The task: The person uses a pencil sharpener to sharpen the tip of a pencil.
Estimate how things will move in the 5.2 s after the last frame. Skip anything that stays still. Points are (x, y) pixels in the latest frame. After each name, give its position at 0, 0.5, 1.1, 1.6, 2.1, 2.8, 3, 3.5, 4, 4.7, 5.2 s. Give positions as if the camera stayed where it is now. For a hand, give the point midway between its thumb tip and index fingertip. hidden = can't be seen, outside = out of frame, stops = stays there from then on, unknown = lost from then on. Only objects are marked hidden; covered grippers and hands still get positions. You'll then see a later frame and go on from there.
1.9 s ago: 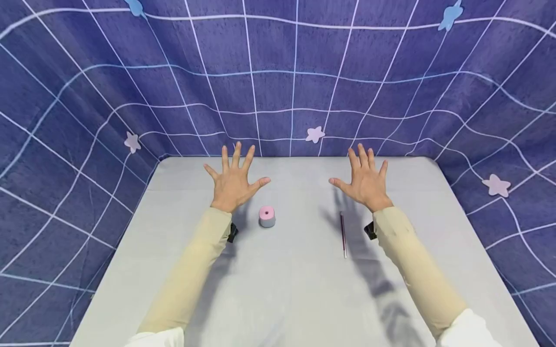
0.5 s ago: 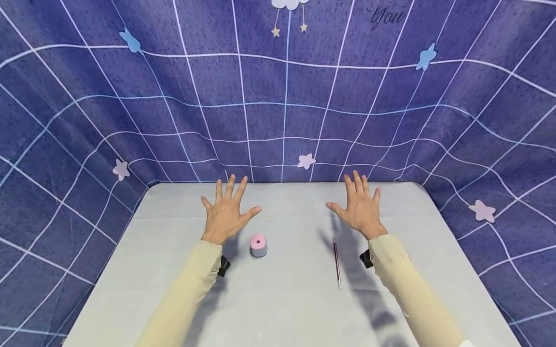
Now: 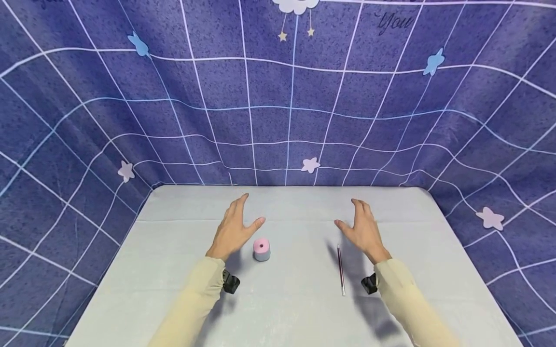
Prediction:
pink and blue pencil sharpener: (261, 250) (261, 250) (261, 248) (260, 248) (253, 230) (254, 209) (260, 208) (275, 212) (282, 217) (281, 226) (277, 236)
red striped pencil: (341, 270) (341, 270) (340, 266) (339, 267) (349, 245) (338, 212) (331, 212) (319, 214) (306, 220) (307, 229) (301, 240)
left hand: (250, 206) (256, 232) (260, 247) (259, 247) (251, 230) (253, 206) (257, 205) (272, 207) (279, 212) (282, 224) (280, 239)
right hand: (340, 210) (336, 238) (333, 264) (335, 267) (346, 245) (337, 210) (329, 209) (318, 210) (305, 215) (303, 222) (300, 233)

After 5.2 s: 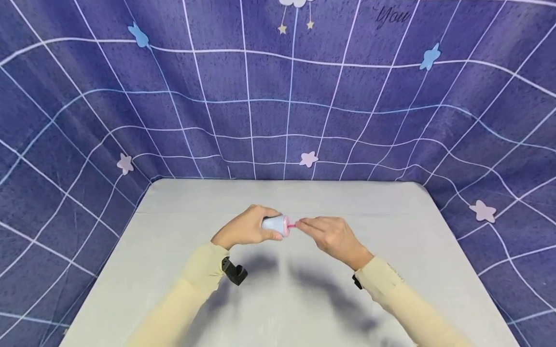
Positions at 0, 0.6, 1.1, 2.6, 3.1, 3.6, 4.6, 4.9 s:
right hand: (298, 224) (295, 231) (295, 216) (293, 222) (295, 220) (285, 233) (289, 225) (290, 229)

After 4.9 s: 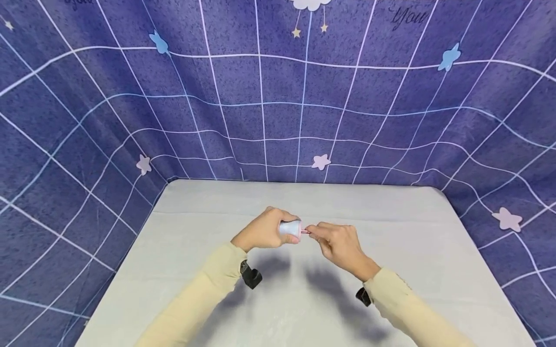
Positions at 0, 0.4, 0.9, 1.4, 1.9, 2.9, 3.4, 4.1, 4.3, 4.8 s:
pink and blue pencil sharpener: (291, 228) (294, 234) (286, 228) (292, 233) (300, 239) (289, 229) (300, 247) (290, 223) (288, 226) (293, 233)
red striped pencil: (312, 232) (316, 234) (311, 232) (315, 235) (320, 236) (310, 233) (316, 243) (312, 224) (310, 228) (314, 233)
right hand: (301, 231) (303, 236) (307, 231) (307, 236) (309, 240) (303, 234) (306, 247) (306, 224) (305, 226) (302, 236)

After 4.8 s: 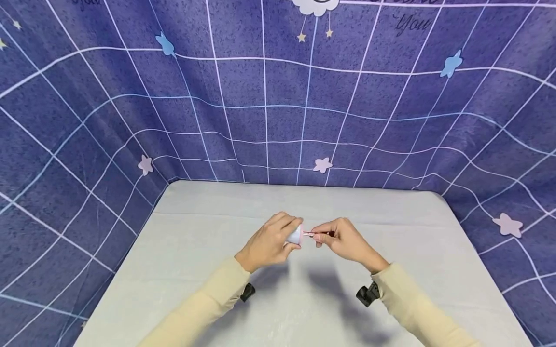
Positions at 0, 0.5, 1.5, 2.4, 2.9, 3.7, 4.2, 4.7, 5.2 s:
pink and blue pencil sharpener: (295, 235) (295, 236) (299, 240) (299, 237) (293, 237) (295, 238) (288, 229) (294, 243) (297, 246)

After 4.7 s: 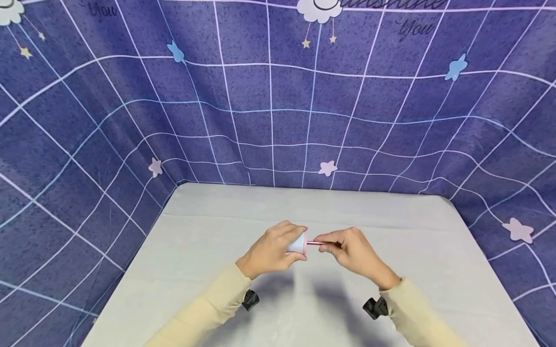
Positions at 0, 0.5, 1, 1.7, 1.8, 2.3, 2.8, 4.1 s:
pink and blue pencil sharpener: (298, 244) (301, 247) (292, 233) (304, 251) (306, 253) (303, 248) (294, 235) (298, 241)
left hand: (301, 243) (303, 242) (297, 239) (308, 251) (310, 253) (305, 247) (298, 245) (303, 241)
right hand: (309, 246) (312, 248) (309, 237) (317, 253) (319, 256) (313, 250) (310, 240) (310, 248)

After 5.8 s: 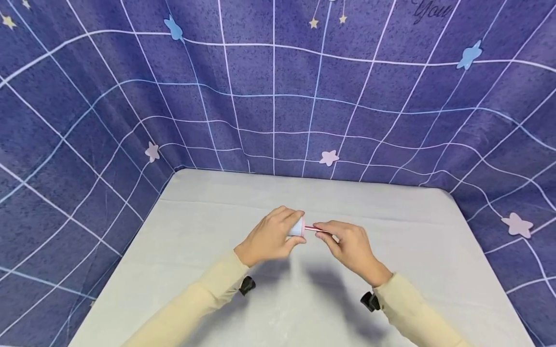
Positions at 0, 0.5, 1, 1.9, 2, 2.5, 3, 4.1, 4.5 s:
pink and blue pencil sharpener: (296, 227) (298, 226) (302, 241) (302, 222) (300, 221) (300, 228) (310, 249) (300, 229) (304, 230)
red striped pencil: (319, 230) (321, 231) (323, 242) (324, 225) (323, 226) (322, 229) (327, 245) (323, 232) (326, 233)
left hand: (299, 226) (302, 235) (305, 240) (305, 222) (304, 223) (304, 228) (309, 242) (304, 232) (305, 230)
right hand: (308, 230) (314, 229) (311, 243) (318, 224) (318, 225) (314, 228) (317, 249) (316, 231) (313, 235)

